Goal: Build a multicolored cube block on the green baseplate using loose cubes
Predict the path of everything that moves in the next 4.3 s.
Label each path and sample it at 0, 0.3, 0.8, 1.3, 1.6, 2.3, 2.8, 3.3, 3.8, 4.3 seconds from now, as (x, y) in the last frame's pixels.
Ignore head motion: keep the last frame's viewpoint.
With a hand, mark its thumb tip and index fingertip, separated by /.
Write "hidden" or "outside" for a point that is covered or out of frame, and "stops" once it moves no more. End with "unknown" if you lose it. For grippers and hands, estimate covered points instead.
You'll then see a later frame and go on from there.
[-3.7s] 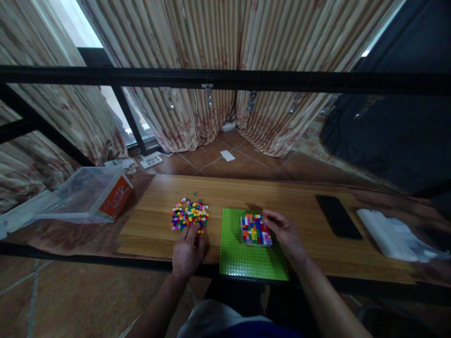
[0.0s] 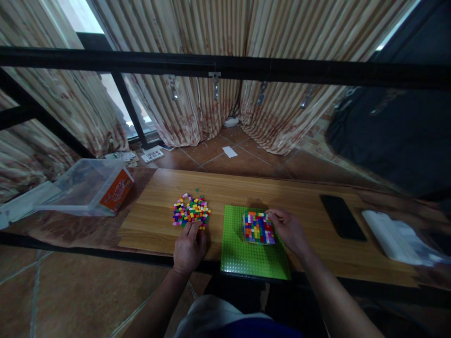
small lime green cube: hidden hidden hidden hidden (215, 234) (271, 216) (268, 215) (268, 215) (267, 216) hidden
right hand: (269, 213)/(263, 215) (271, 213)/(265, 213) (214, 232)/(208, 233) (207, 229)/(202, 234) (216, 235)/(210, 237) (274, 215)/(270, 215) (270, 216)/(267, 217) (270, 216)/(267, 217) (270, 216)/(268, 217) (265, 214)/(262, 212)

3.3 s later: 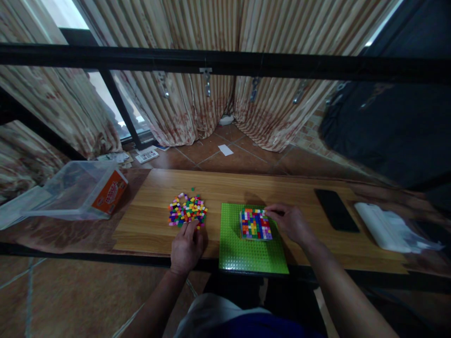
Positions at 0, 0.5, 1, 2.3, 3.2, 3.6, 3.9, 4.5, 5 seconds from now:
right hand: (266, 212)/(264, 214) (266, 212)/(264, 214) (261, 210)/(258, 208) (248, 223)/(242, 222) (247, 213)/(241, 212) (249, 217)/(242, 215) stops

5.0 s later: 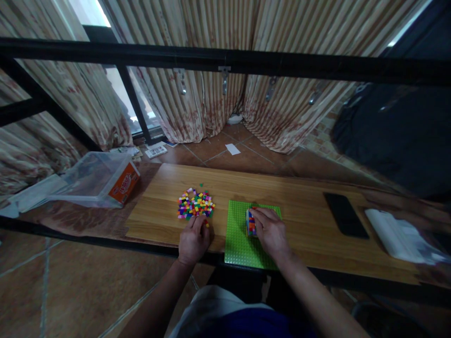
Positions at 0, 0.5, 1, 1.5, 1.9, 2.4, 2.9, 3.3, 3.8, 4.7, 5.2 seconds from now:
small amber cube: (207, 225) (207, 225) hidden hidden hidden (215, 225) (259, 220) (257, 212) (254, 209) (253, 205) (256, 204)
right hand: (255, 217)/(246, 212) (263, 212)/(256, 208) (213, 227)/(207, 227) (212, 224)/(206, 225) (215, 228)/(207, 223) (217, 227)/(210, 222) (261, 223)/(255, 219) (260, 212)/(254, 212) (256, 210)/(253, 210) (253, 206)/(250, 207) (257, 205)/(252, 206)

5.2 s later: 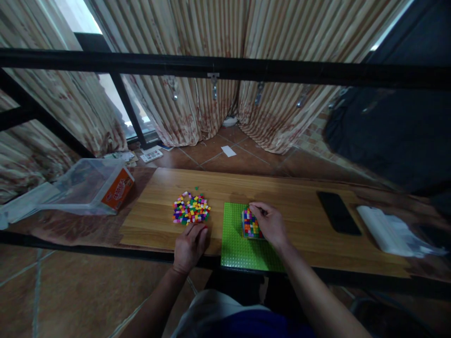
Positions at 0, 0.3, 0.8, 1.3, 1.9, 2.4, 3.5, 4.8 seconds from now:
pile of loose multicolored cubes: (191, 208) (191, 208) (191, 208) (191, 208) (191, 208) (191, 208) (191, 208) (196, 219)
small red cube: (206, 227) (212, 229) (228, 245) (235, 257) (255, 225) (251, 212) (251, 209) hidden
left hand: (205, 230)/(206, 227) (211, 233)/(213, 233) (226, 242)/(224, 263) (233, 249)/(231, 268) (227, 237)/(224, 254) (215, 236)/(210, 244) (215, 235)/(209, 244) (195, 200)/(201, 197)
right hand: (251, 206)/(247, 208) (243, 229)/(235, 225) (230, 250)/(221, 245) (233, 263)/(233, 259) (257, 230)/(253, 228) (252, 212)/(249, 213) (250, 209)/(248, 211) (199, 200)/(194, 193)

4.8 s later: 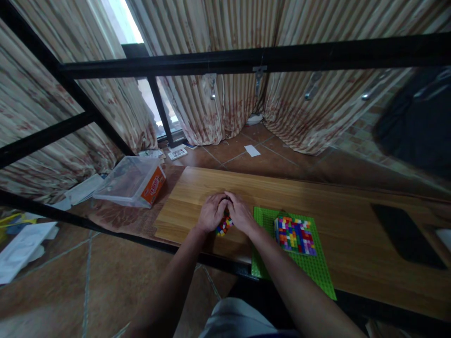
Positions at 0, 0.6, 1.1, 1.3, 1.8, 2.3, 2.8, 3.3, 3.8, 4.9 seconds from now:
small yellow cube: hidden (226, 244) (227, 241) (228, 240) (248, 243) (305, 227) (294, 221) (297, 220) hidden hidden
left hand: (225, 201)/(230, 197) (216, 203)/(221, 199) (215, 208)/(216, 205) stops
right hand: (228, 201)/(223, 193) (242, 216)/(236, 207) (225, 245)/(228, 245) (229, 241)/(230, 247) (250, 245)/(244, 244) (309, 231)/(304, 227) (295, 221)/(288, 222) (300, 219)/(295, 221) (292, 216)/(289, 217) (227, 247)/(223, 248)

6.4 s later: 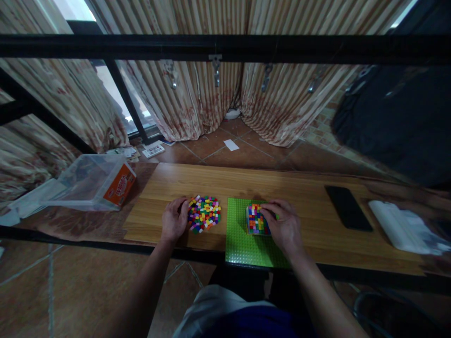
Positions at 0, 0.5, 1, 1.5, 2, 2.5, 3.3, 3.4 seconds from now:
small orange cube: hidden hidden hidden hidden (213, 224) (215, 226) (274, 214) (287, 212)
right hand: (262, 208)/(260, 208) (268, 202)/(264, 201) (261, 203)/(259, 205) (262, 205)/(257, 203) (214, 227)/(211, 230) (217, 227)/(214, 231) (274, 219)/(271, 214) (284, 215)/(282, 211)

